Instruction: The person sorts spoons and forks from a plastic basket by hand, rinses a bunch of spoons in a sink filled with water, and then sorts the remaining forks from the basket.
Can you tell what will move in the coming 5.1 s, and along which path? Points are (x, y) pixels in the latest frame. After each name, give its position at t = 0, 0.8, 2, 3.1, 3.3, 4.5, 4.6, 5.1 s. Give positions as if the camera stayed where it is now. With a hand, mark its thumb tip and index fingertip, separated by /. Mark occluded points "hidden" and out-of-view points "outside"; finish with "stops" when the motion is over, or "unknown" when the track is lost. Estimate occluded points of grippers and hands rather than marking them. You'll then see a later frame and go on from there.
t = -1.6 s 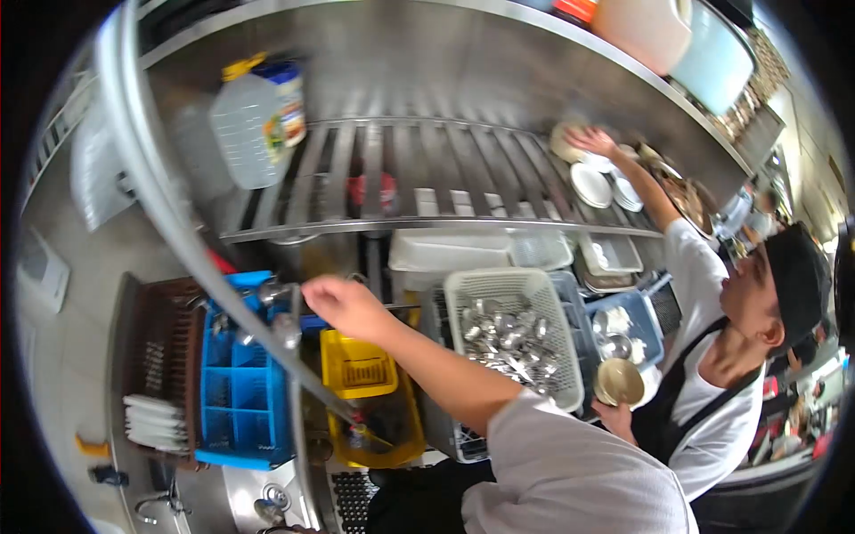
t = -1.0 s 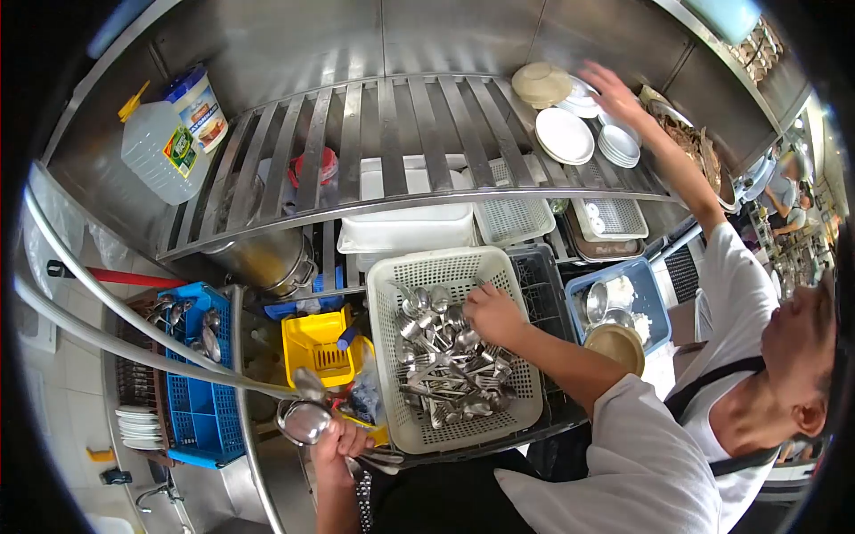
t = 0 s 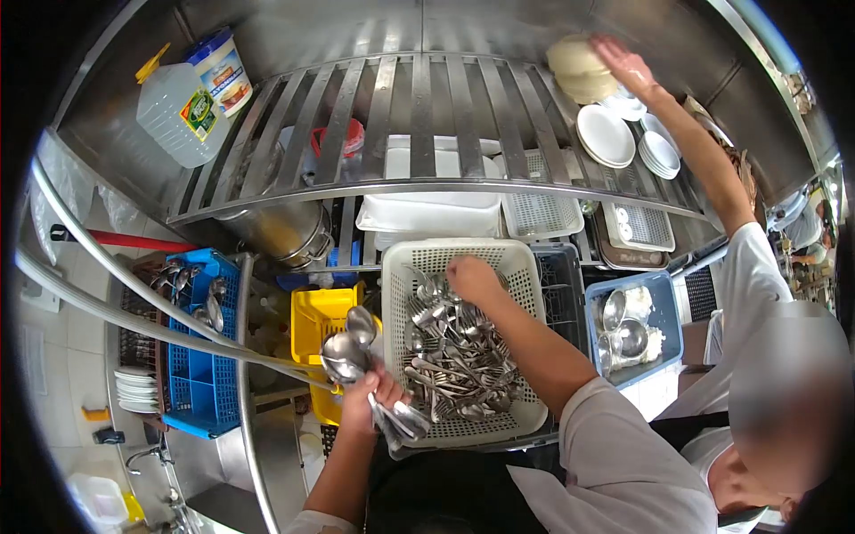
bunch of metal spoons: (363, 374) (357, 388) (274, 453) (380, 474) (360, 476) (417, 503) (407, 496) (367, 475)
left hand: (369, 373)/(377, 372) (348, 392)/(378, 362) (289, 456)/(295, 455) (387, 479)/(394, 464) (392, 469)/(388, 459) (435, 502)/(439, 487) (422, 494)/(425, 476) (380, 466)/(375, 452)
right hand: (449, 270)/(450, 267) (370, 307)/(379, 303) (400, 338)/(406, 333) (493, 388)/(503, 379) (471, 419)/(488, 405) (502, 411)/(502, 400) (511, 401)/(505, 393) (504, 332)/(505, 330)

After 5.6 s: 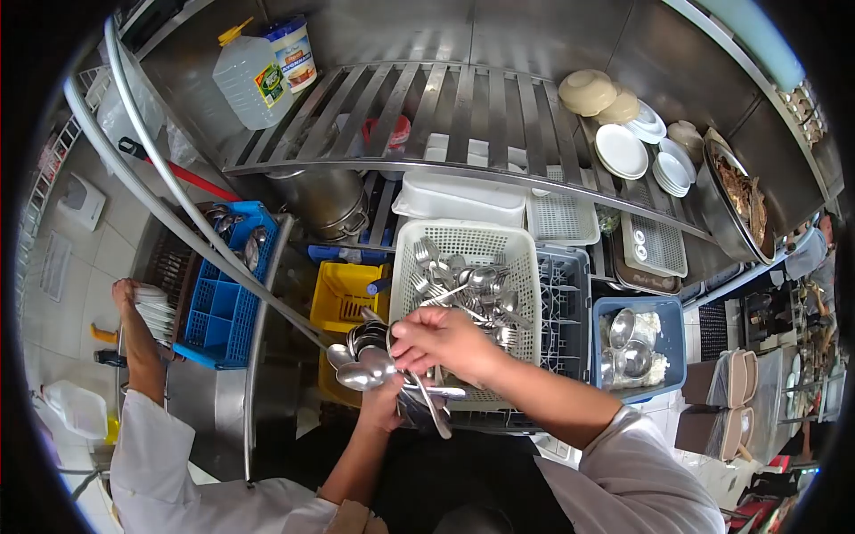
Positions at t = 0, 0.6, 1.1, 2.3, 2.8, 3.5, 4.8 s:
bunch of metal spoons: (377, 370) (316, 425) (334, 427) (434, 382) (363, 411) (329, 369) (391, 323)
left hand: (401, 368)/(408, 359) (329, 421)/(337, 420) (350, 414)/(355, 428) (429, 385)/(455, 392) (381, 416)/(386, 421) (357, 375)/(354, 379) (400, 325)/(414, 309)
right hand: (400, 323)/(399, 335) (411, 349)/(413, 327) (412, 354)/(420, 333) (484, 356)/(476, 352) (517, 364)/(517, 357) (519, 325)/(523, 325) (430, 305)/(432, 288)

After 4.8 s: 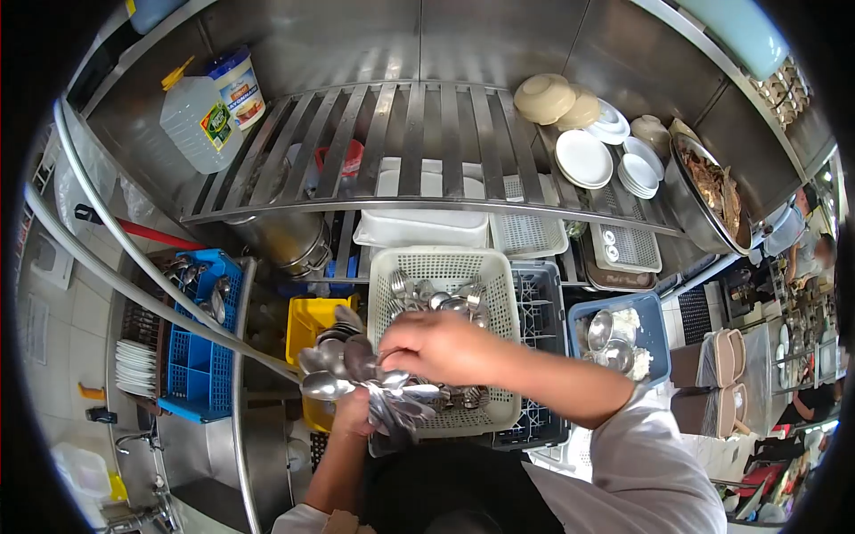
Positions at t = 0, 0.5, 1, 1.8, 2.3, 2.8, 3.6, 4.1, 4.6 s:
bunch of metal spoons: (358, 378) (327, 426) (334, 400) (296, 463) (300, 463) (301, 465) (347, 407) (322, 442) (311, 446)
left hand: (367, 381)/(380, 359) (341, 424)/(347, 421) (358, 413)/(365, 393) (312, 462)/(315, 455) (314, 461)/(320, 459) (313, 462)/(323, 459) (354, 416)/(370, 380) (336, 448)/(341, 439) (326, 448)/(334, 447)
right hand: (389, 369)/(390, 352) (464, 301)/(464, 292) (345, 381)/(367, 376) (458, 373)/(453, 364) (407, 381)/(396, 371) (424, 372)/(415, 368) (351, 391)/(347, 378) (403, 339)/(402, 333) (419, 364)/(415, 361)

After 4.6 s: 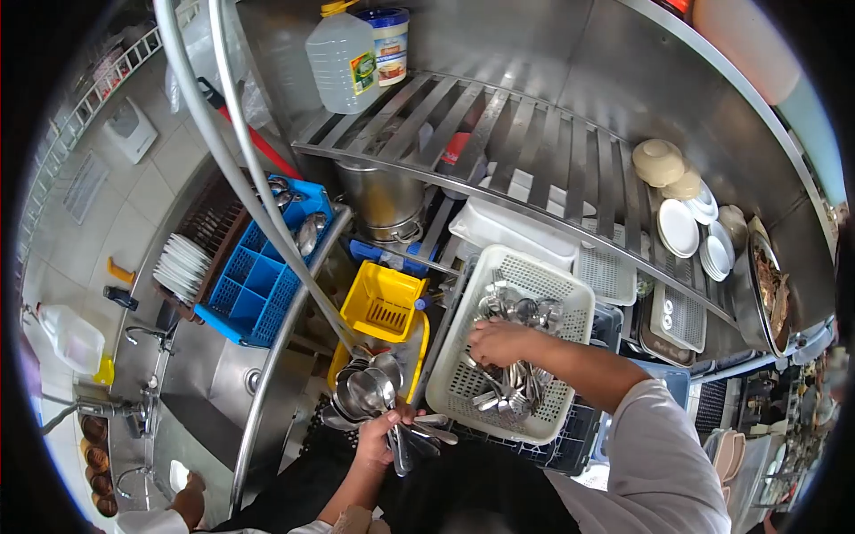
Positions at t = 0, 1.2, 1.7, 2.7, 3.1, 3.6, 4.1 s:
bunch of metal spoons: (377, 403) (400, 406) (471, 394) (377, 399) (390, 401) (407, 407) (454, 395)
metal spoon: hidden (546, 351) (525, 402) hidden hidden hidden hidden
left hand: (395, 410)/(399, 411) (419, 409)/(423, 407) (484, 400)/(485, 402) (387, 406)/(389, 405) (404, 409)/(407, 395) (417, 412)/(418, 411) (468, 402)/(468, 398)
right hand: (492, 360)/(488, 357) (556, 323)/(554, 316) (535, 352)/(525, 341) (491, 379)/(489, 372) (519, 296)/(526, 297) (487, 292)/(498, 295) (569, 369)/(576, 335)

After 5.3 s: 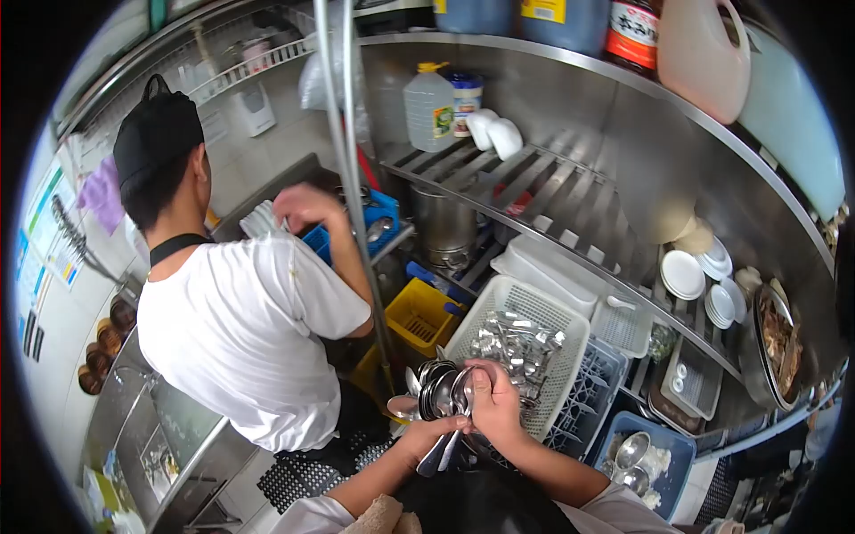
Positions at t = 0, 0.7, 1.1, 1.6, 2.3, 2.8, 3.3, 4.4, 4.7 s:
bunch of metal spoons: (441, 400) outside outside (149, 462) (198, 418) (184, 416) (187, 417) (176, 411) (178, 412)
left hand: (464, 413)/(470, 413) outside outside (151, 460)/(155, 456) (195, 420)/(202, 423) (185, 416)/(193, 420) (185, 417)/(193, 422) (174, 410)/(179, 411) (177, 409)/(180, 414)
right hand: (476, 370)/(471, 363) (210, 530)/(206, 518) outside (148, 445)/(150, 449) (204, 408)/(209, 408) (194, 394)/(203, 403) (188, 406)/(194, 412) (176, 409)/(179, 411) (181, 405)/(184, 409)

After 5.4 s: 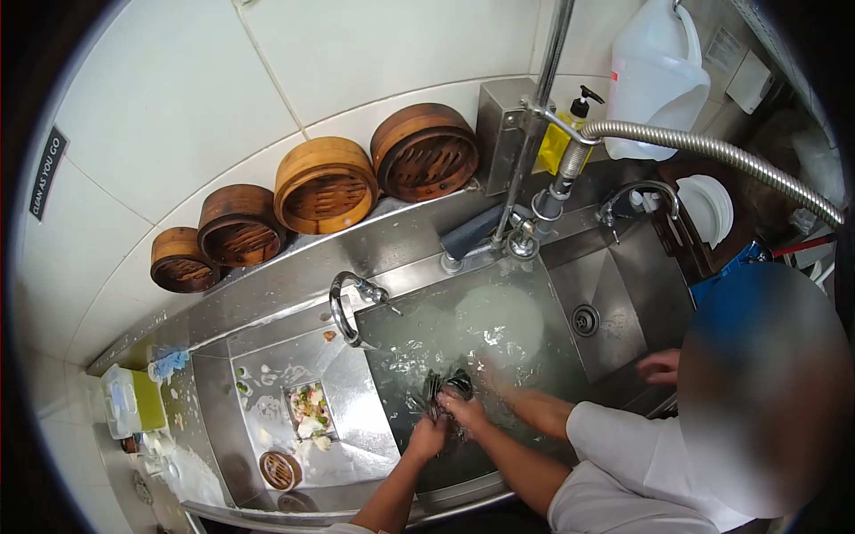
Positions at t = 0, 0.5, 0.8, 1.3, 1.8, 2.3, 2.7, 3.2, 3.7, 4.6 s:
bunch of metal spoons: (446, 395) (436, 408) (447, 402) (452, 433) (443, 407) (460, 407) (450, 407) (430, 392) (611, 499) hidden
left hand: (442, 415)/(434, 409) (442, 424)/(421, 409) (461, 450)/(430, 411) (454, 393)/(449, 384) (450, 407)/(450, 400) (461, 398)/(452, 389) (463, 403)/(468, 407) (450, 400)/(443, 387) (568, 490)/(574, 473) unknown
right hand: (441, 390)/(439, 387) (431, 416)/(422, 413) (435, 401)/(429, 402) (435, 428)/(433, 430) (440, 426)/(460, 405) (443, 426)/(444, 420) (441, 431)/(445, 405) (531, 517)/(533, 488) outside unknown

